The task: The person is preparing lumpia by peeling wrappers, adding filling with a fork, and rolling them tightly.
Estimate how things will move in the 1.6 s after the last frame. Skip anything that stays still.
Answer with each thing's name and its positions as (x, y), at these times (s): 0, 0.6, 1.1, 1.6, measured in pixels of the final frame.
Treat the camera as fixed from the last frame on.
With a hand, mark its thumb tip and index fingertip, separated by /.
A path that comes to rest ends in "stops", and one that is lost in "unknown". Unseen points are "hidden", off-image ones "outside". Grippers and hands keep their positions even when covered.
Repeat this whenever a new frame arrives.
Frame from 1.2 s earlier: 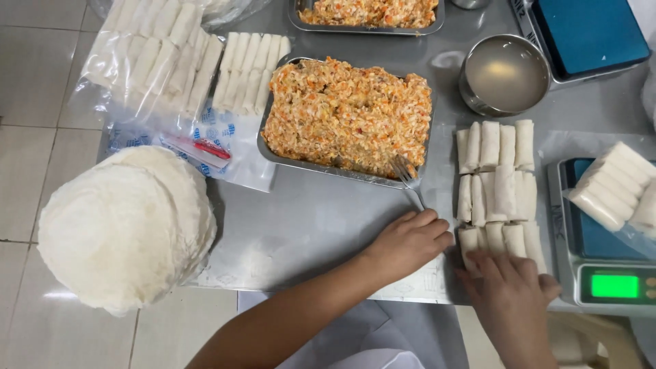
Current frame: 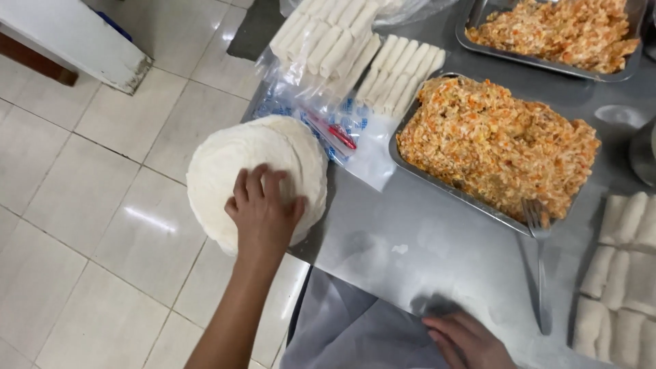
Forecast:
round white lumpia wrapper: (249, 179) (160, 176) (432, 298) (417, 262)
left hand: (302, 204)/(282, 176) (160, 182)/(161, 174) (399, 342)/(410, 344) (451, 313)/(451, 307)
right hand: (433, 333)/(421, 323) (456, 363)/(446, 343) (524, 318)/(468, 291) (481, 323)/(454, 313)

